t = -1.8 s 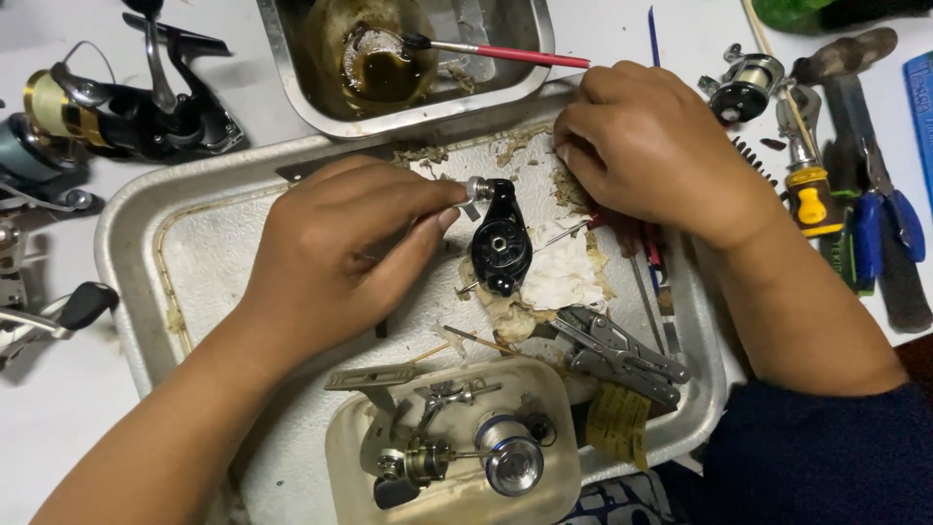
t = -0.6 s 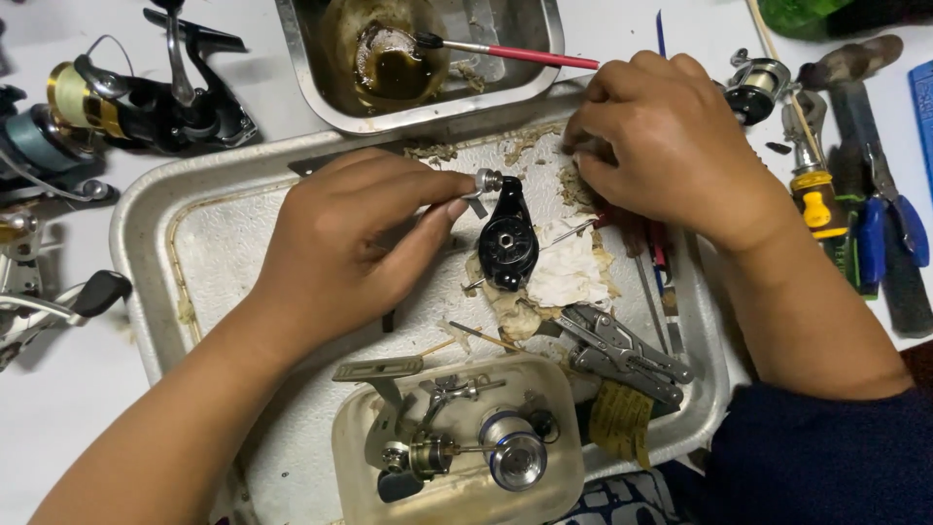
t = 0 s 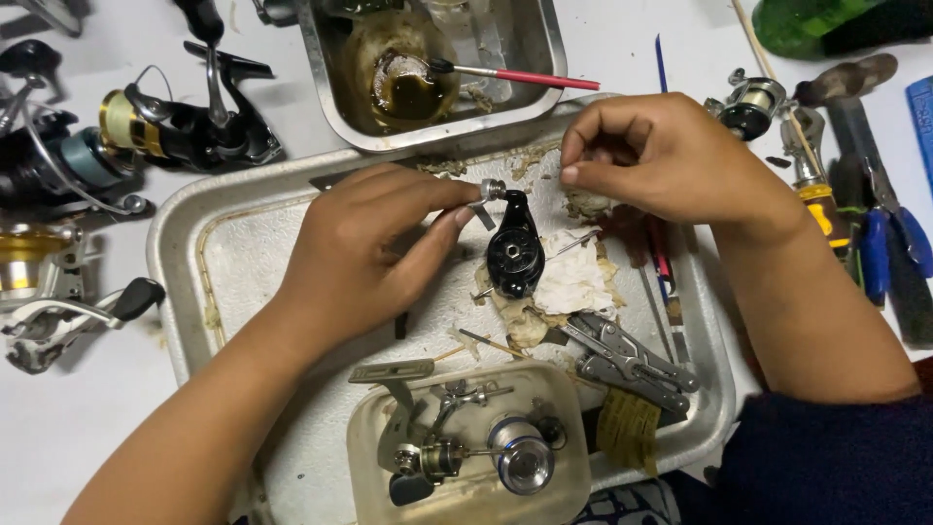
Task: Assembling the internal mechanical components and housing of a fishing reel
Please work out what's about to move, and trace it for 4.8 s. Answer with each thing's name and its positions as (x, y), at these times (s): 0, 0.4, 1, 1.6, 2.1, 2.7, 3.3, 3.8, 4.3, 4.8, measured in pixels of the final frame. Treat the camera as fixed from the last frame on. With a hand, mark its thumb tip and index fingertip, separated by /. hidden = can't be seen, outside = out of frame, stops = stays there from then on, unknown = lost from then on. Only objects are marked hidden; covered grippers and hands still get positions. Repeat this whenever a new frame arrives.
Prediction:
left hand: (468, 218)/(479, 203) (460, 209)/(470, 191) (475, 224)/(474, 169) (485, 240)/(486, 201) (470, 242)/(482, 226) (463, 236)/(470, 229) (481, 233)/(471, 241) (474, 220)/(462, 233) (482, 229)/(475, 226) (489, 237)/(482, 217)
right hand: (563, 181)/(562, 172) (565, 168)/(558, 167) (562, 168)/(535, 175) (506, 230)/(492, 227) (501, 248)/(488, 232) (547, 180)/(577, 201) (493, 239)/(493, 234) (541, 175)/(558, 203) (488, 230)/(499, 225) (510, 206)/(514, 201)

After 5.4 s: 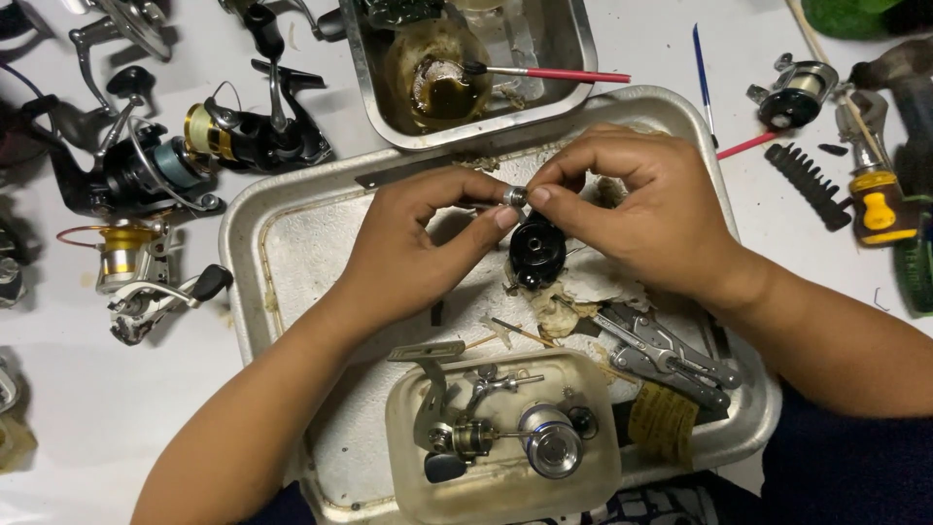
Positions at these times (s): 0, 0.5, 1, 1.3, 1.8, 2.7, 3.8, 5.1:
left hand: (512, 211)/(510, 210) (511, 214)/(512, 211) (512, 221)/(511, 217) (506, 219)/(509, 216) (509, 214)/(515, 210) (499, 197)/(508, 204) (509, 211)/(506, 205) (503, 200)/(499, 194)
right hand: (531, 192)/(533, 189) (529, 197)/(531, 187) (521, 206)/(524, 198) (524, 207)/(519, 197) (520, 206)/(527, 200) (539, 194)/(534, 193) (561, 184)/(555, 184) (570, 175)/(568, 174)

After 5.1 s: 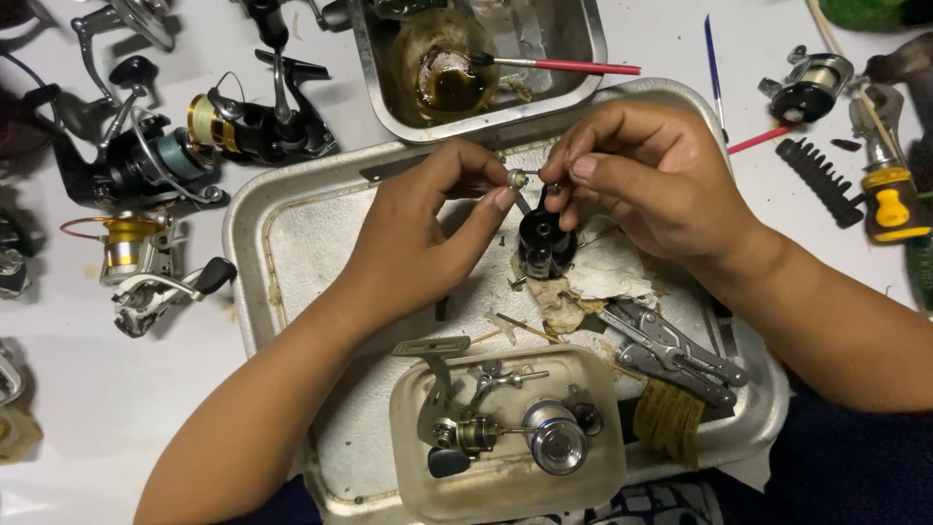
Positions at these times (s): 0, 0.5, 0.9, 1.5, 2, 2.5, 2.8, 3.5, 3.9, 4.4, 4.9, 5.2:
left hand: (509, 194)/(504, 188) (503, 204)/(519, 169) (489, 190)/(524, 175) (487, 223)/(506, 201) (500, 215)/(511, 194) (503, 203)/(499, 174) stops
right hand: (577, 169)/(574, 167) (580, 162)/(578, 163) (583, 165)/(576, 166) (573, 178)/(571, 172) (574, 160)/(570, 158) (626, 275)/(625, 281) (639, 256)/(628, 262) (615, 245)/(653, 274) (613, 250)/(613, 254) (621, 260)/(603, 243) (618, 244)/(604, 248) (617, 225)/(596, 236)

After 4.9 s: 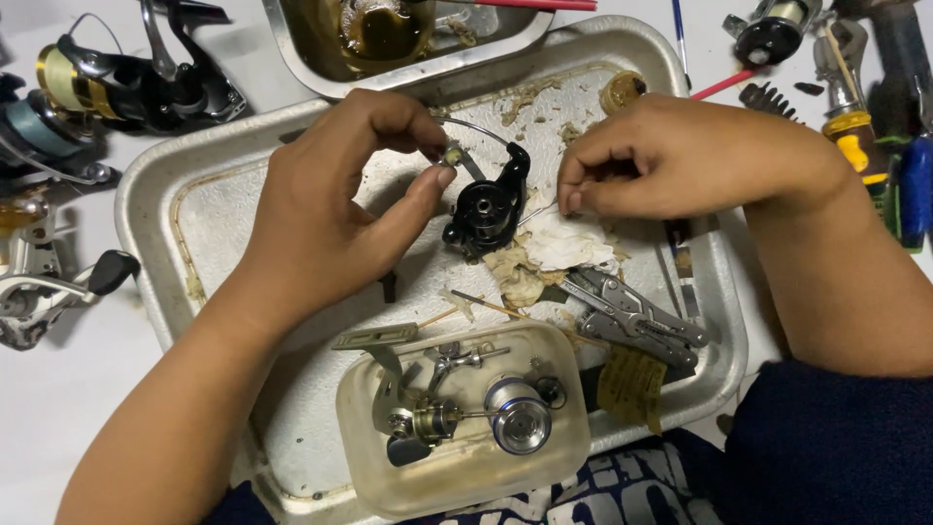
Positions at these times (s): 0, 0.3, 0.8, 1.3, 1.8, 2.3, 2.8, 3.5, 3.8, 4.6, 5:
black reel rotor with silver bail wire and line roller: (487, 209) (485, 210) (486, 210) (480, 222) (477, 225) (482, 224) (486, 220) (492, 217) stops
left hand: (439, 167)/(429, 144) (440, 165)/(429, 141) (441, 170)/(432, 142) (456, 191)/(438, 151) (464, 201)/(461, 154) (465, 206)/(471, 160) (464, 203)/(458, 145) (450, 184)/(440, 133) stops
right hand: (576, 210)/(562, 215) (575, 189)/(553, 202) (582, 170)/(560, 166) (491, 187)/(508, 173) (478, 175)/(500, 169) (483, 190)/(523, 168) (534, 173)/(544, 177) (596, 223)/(594, 215) (575, 232)/(574, 232) (564, 201)/(564, 197) (494, 161)/(506, 168)

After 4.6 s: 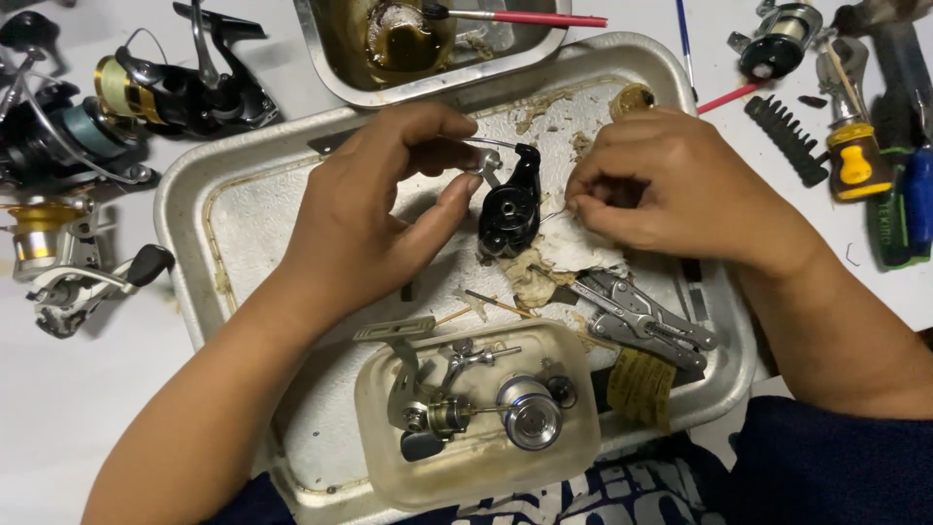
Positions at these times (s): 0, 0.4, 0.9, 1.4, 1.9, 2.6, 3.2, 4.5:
left hand: (469, 179)/(462, 132) (473, 183)/(461, 133) (472, 187)/(464, 135) (474, 189)/(465, 138) (478, 189)/(466, 138) (486, 197)/(462, 138) (480, 198)/(463, 135) (467, 196)/(464, 135)
right hand: (575, 202)/(574, 199) (511, 159)/(522, 166) (505, 159)/(512, 162) (502, 166)/(512, 160) (502, 173)/(515, 157) (500, 189)/(506, 150) (496, 175)/(500, 151) (541, 118)/(547, 104)

